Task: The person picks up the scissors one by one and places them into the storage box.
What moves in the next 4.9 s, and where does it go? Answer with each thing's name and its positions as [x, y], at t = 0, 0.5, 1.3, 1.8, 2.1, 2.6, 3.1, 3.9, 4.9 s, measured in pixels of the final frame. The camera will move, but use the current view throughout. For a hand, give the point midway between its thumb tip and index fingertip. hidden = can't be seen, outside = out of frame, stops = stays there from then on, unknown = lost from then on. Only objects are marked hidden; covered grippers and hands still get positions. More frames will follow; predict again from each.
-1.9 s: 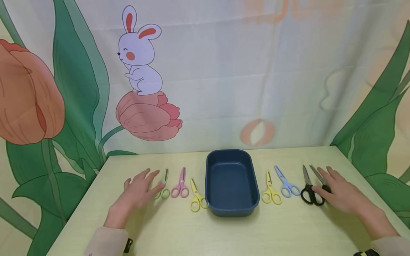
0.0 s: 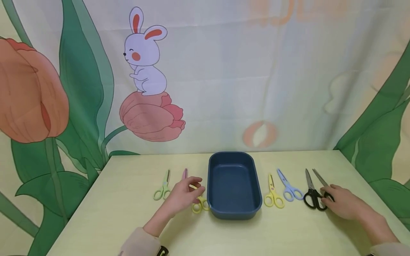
black-handled scissors: [325, 185] [325, 185] [327, 186] [330, 183] [327, 178] [313, 171] [300, 167] [280, 163] [251, 166]
right hand: [304, 185] [307, 185] [308, 190] [308, 188] [304, 183] [291, 179] [279, 175] [262, 172] [236, 174]

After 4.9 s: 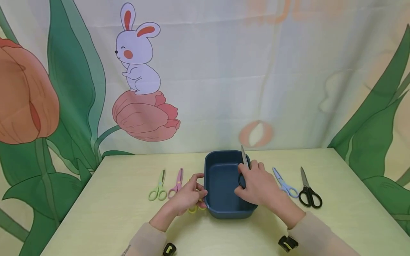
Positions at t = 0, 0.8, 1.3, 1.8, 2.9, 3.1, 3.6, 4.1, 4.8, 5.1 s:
black-handled scissors: [247, 166] [232, 163] [225, 168] [223, 169] [223, 179] [224, 180] stops
right hand: [232, 174] [217, 169] [211, 173] [209, 175] [209, 183] [209, 183] [211, 174] [224, 163] [261, 164] [270, 173]

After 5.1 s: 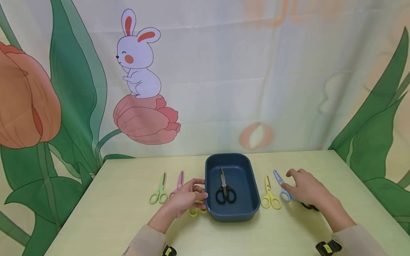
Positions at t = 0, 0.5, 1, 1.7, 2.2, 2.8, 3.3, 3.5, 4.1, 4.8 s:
black-handled scissors: [308, 196] [308, 196] [307, 187] [307, 187] [309, 185] [305, 174] [300, 170] [294, 167] [274, 162] [250, 162]
right hand: [271, 175] [283, 184] [285, 190] [285, 191] [286, 189] [282, 180] [278, 176] [273, 174] [256, 170] [234, 171]

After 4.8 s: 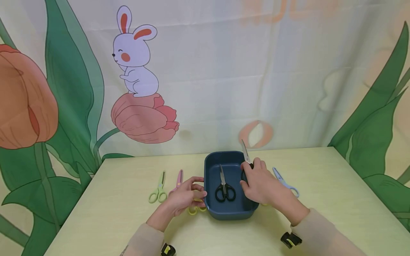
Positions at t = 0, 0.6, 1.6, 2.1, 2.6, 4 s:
black-handled scissors: [249, 161] [238, 168] [235, 176] [234, 179] [236, 182] [236, 185]
right hand: [233, 169] [226, 176] [222, 182] [221, 184] [222, 186] [233, 163]

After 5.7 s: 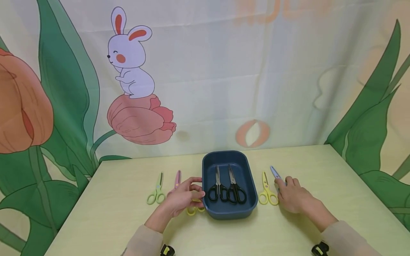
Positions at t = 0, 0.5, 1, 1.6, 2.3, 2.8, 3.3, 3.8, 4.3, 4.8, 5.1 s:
light blue scissors: [279, 181] [280, 180] [281, 179] [281, 172] [274, 166] [266, 162] [254, 161] [243, 163] [235, 165] [232, 167] [232, 172]
right hand: [264, 179] [265, 182] [266, 182] [265, 178] [259, 172] [252, 169] [242, 169] [232, 171] [224, 172] [221, 173] [221, 176]

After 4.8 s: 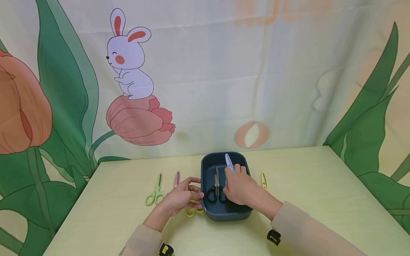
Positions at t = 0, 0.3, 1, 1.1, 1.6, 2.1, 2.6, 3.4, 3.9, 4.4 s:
light blue scissors: [231, 169] [231, 173] [232, 178] [232, 180] [232, 182] [235, 185] stops
right hand: [220, 174] [220, 178] [220, 182] [220, 182] [218, 182] [225, 172] [246, 172] [249, 191] [250, 185] [250, 183]

